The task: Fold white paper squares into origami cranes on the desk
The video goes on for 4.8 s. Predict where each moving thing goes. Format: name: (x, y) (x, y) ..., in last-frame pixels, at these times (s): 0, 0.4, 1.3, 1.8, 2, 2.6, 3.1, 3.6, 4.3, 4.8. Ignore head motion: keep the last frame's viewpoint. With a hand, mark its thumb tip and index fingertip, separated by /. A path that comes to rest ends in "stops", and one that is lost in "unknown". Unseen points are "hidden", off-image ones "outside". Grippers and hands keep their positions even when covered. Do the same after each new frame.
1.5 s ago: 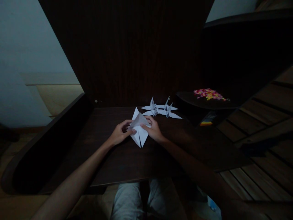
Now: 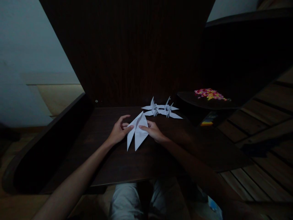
partly folded white origami paper: (138, 129) (139, 133) (140, 136) (140, 137) (140, 137) (141, 137) (138, 131) (137, 128) stops
left hand: (134, 127)/(130, 117) (136, 131)/(134, 121) (137, 134)/(137, 125) (137, 135)/(137, 125) (137, 134)/(137, 125) (137, 135)/(137, 126) (135, 131)/(136, 128) (135, 129)/(135, 123) (135, 128)/(134, 121) (135, 125)/(130, 123)
right hand: (139, 126)/(139, 122) (141, 125)/(142, 121) (142, 125)/(142, 123) (144, 124)/(143, 123) (142, 127)/(141, 123) (144, 120)/(142, 122) (140, 126)/(140, 121) (140, 130)/(140, 123) (140, 124)/(140, 124) (138, 128)/(140, 128)

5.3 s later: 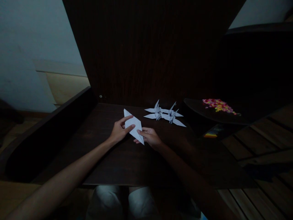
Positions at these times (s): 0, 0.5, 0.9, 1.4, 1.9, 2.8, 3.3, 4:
partly folded white origami paper: (134, 127) (133, 126) (131, 126) (136, 124) (139, 132) stops
left hand: (135, 126)/(133, 117) (133, 123)/(130, 116) (126, 117)/(124, 114) (126, 120)/(124, 113) (130, 133)/(136, 132) (135, 132)/(138, 126) (135, 138)/(138, 134) (136, 137)/(138, 136)
right hand: (136, 130)/(136, 132) (134, 135)/(135, 134) (136, 136)/(135, 136) (146, 125)/(147, 126) (145, 131)/(144, 129) (142, 131)/(140, 130) (141, 138)/(136, 134) (139, 138)/(136, 134)

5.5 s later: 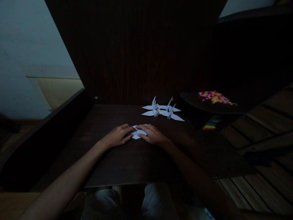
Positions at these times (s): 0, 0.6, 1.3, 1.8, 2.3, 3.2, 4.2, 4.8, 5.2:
left hand: (133, 135)/(136, 131) (133, 135)/(137, 133) (134, 132)/(137, 130) (134, 133)/(136, 132) (135, 133)/(137, 129) (135, 133)/(134, 131) (136, 131)/(135, 131) (134, 135)/(136, 134) (135, 128)/(135, 134)
right hand: (139, 135)/(135, 129) (137, 135)/(134, 133) (137, 132)/(136, 133) (136, 132)/(135, 131) (136, 131)/(135, 132) (135, 133)/(134, 133) (139, 129)/(138, 123) (138, 131)/(137, 127) (136, 132)/(137, 129)

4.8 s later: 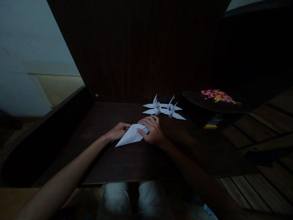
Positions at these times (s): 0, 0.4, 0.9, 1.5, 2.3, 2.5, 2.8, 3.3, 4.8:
partly folded white origami paper: (134, 134) (134, 134) (136, 133) (137, 128) (137, 133) (137, 134) (137, 134) (136, 135) (134, 132)
left hand: (135, 133)/(137, 132) (136, 126)/(136, 132) (135, 134)/(137, 131) (135, 134)/(139, 126) (136, 131)/(137, 134) (135, 131)/(136, 135) (136, 132)/(137, 134) (134, 131)/(133, 134) (133, 129)/(135, 130)

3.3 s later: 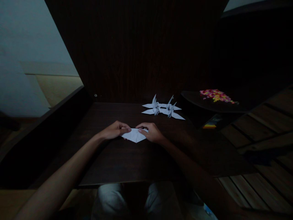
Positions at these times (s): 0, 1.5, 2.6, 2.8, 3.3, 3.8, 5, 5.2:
partly folded white origami paper: (135, 135) (133, 132) (136, 127) (136, 126) (135, 126) (135, 126) (137, 129) (138, 129)
left hand: (133, 131)/(132, 134) (132, 129)/(134, 130) (135, 123)/(131, 117) (136, 124)/(130, 115) (135, 123)/(127, 116) (136, 124)/(130, 122) (137, 126)/(137, 129) (139, 128)/(139, 127)
right hand: (139, 130)/(135, 129) (136, 132)/(132, 128) (138, 125)/(138, 121) (138, 125)/(139, 123) (138, 124)/(139, 126) (138, 125)/(141, 122) (138, 126)/(138, 126) (138, 127)/(139, 126)

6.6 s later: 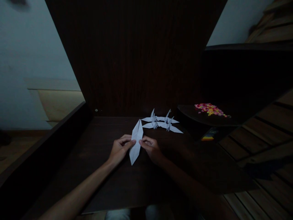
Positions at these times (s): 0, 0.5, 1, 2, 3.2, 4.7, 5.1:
partly folded white origami paper: (136, 142) (137, 145) (138, 150) (135, 145) (135, 146) (136, 144) (137, 138)
left hand: (137, 141)/(137, 142) (138, 141)/(138, 143) (140, 145)/(140, 144) (133, 138)/(132, 138) (136, 143)/(135, 141) (135, 138)/(134, 138) (136, 143)/(136, 132)
right hand: (140, 142)/(140, 145) (140, 141)/(142, 135) (140, 139)/(142, 145) (139, 142)/(140, 137) (140, 141)/(139, 143) (139, 142)/(138, 141) (141, 142)/(140, 135)

